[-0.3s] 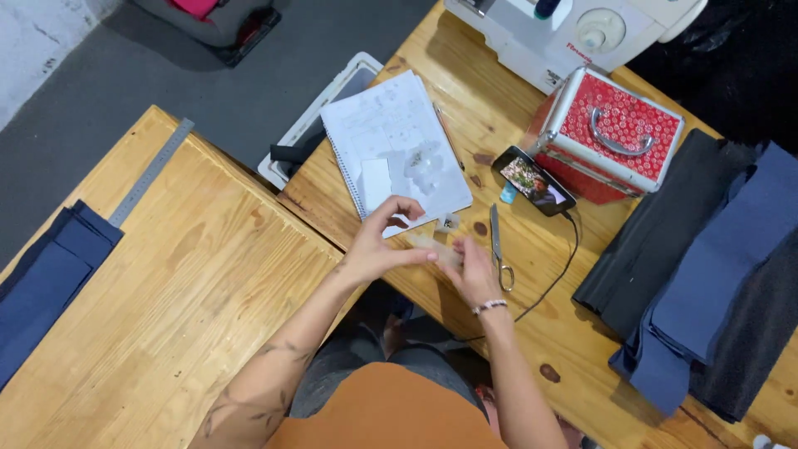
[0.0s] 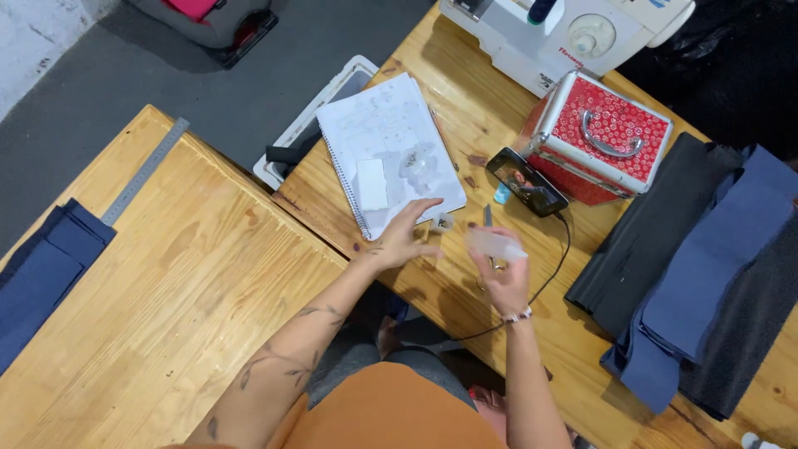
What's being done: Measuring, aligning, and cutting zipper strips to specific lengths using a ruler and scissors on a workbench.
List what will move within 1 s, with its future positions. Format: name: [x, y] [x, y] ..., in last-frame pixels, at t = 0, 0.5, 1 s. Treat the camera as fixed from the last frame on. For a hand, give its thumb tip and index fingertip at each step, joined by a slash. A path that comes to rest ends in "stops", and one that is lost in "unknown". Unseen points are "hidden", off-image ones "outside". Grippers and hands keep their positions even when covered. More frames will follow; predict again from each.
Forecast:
translucent plastic container: [496, 244] [450, 217] [450, 218]
left hand: [446, 258]/[442, 198] [448, 235]/[449, 211] [394, 265]/[397, 235]
right hand: [463, 250]/[477, 232] [441, 231]/[450, 209] [441, 234]/[451, 227]

